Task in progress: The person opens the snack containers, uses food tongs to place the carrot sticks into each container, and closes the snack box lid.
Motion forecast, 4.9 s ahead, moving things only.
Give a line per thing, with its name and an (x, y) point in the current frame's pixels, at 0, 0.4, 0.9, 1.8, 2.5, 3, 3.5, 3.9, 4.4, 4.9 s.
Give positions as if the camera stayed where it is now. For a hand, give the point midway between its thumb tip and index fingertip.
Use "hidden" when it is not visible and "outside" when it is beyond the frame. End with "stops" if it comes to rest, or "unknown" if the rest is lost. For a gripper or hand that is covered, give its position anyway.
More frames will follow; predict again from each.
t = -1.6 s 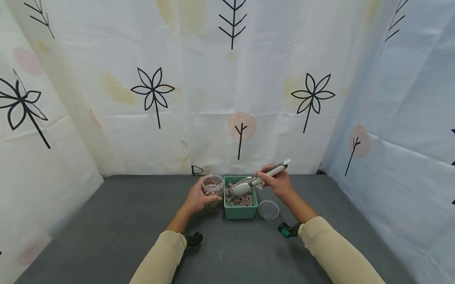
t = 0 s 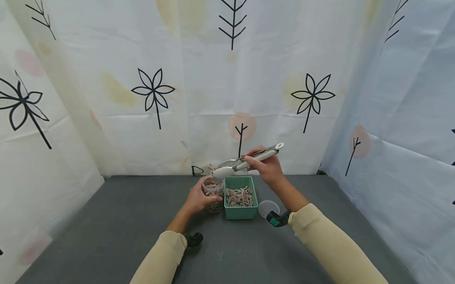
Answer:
white and steel food tongs: (246, 162) (241, 167) (243, 168) (247, 168) (259, 168) (258, 180) (254, 186) (253, 185) stops
small bunch of pale snack sticks: (212, 168) (207, 174) (209, 179) hidden hidden hidden hidden hidden hidden hidden
right hand: (246, 157) (239, 161) (241, 164) (246, 165) (256, 164) (257, 176) (251, 182) (249, 183) (247, 182) (250, 178)

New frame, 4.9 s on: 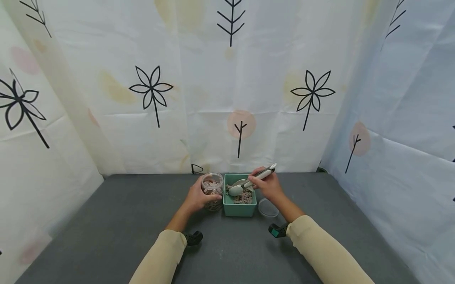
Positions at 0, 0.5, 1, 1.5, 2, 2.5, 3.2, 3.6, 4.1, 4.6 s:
white and steel food tongs: (252, 181) (256, 176) (258, 164) (248, 156) (239, 157) (237, 164) (239, 163) (245, 164) (238, 164) (242, 164)
right hand: (250, 177) (254, 171) (255, 159) (246, 150) (237, 151) (235, 159) (238, 158) (243, 158) (236, 160) (240, 158)

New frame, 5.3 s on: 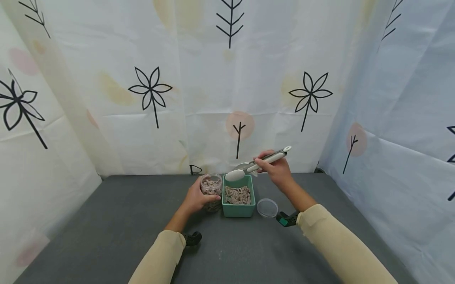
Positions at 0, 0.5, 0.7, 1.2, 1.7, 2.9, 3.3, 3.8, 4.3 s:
white and steel food tongs: (257, 165) (255, 175) (253, 178) (255, 182) (254, 182) (257, 178) (254, 181) (254, 180) (256, 176)
right hand: (255, 160) (253, 169) (251, 171) (251, 178) (251, 179) (256, 173) (252, 177) (252, 176) (254, 171)

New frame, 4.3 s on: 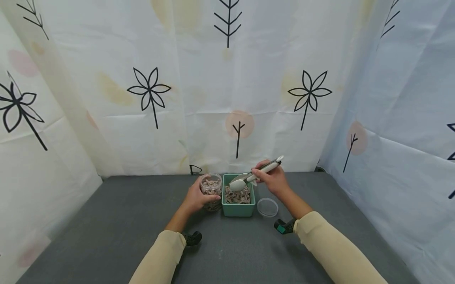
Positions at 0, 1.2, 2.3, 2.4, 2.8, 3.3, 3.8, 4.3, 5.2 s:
white and steel food tongs: (255, 175) (254, 160) (237, 165) (238, 165) (249, 163) (257, 172) (253, 183) stops
right hand: (253, 171) (250, 155) (235, 160) (237, 159) (249, 157) (257, 166) (251, 178) (248, 180) (247, 181)

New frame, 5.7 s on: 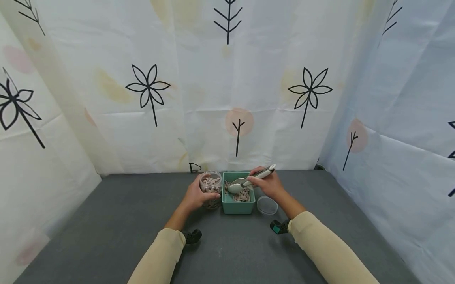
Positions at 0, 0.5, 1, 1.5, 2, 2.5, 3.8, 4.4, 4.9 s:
white and steel food tongs: (252, 180) (253, 176) (256, 167) (250, 157) (237, 161) (233, 167) (236, 167) (254, 161) (270, 162)
right hand: (248, 178) (251, 173) (252, 164) (246, 154) (233, 158) (229, 163) (233, 164) (252, 157) (270, 157)

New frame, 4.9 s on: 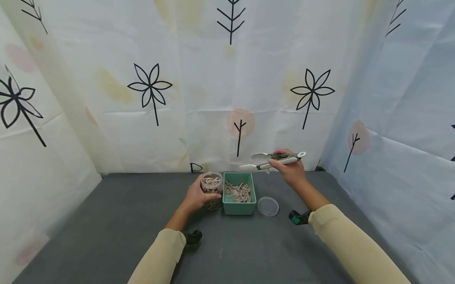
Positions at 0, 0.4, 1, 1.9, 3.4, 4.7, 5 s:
white and steel food tongs: (272, 163) (288, 166) (297, 176) (304, 189) (301, 195) stops
right hand: (271, 158) (286, 163) (297, 173) (313, 194) (321, 209) (295, 190) (282, 194)

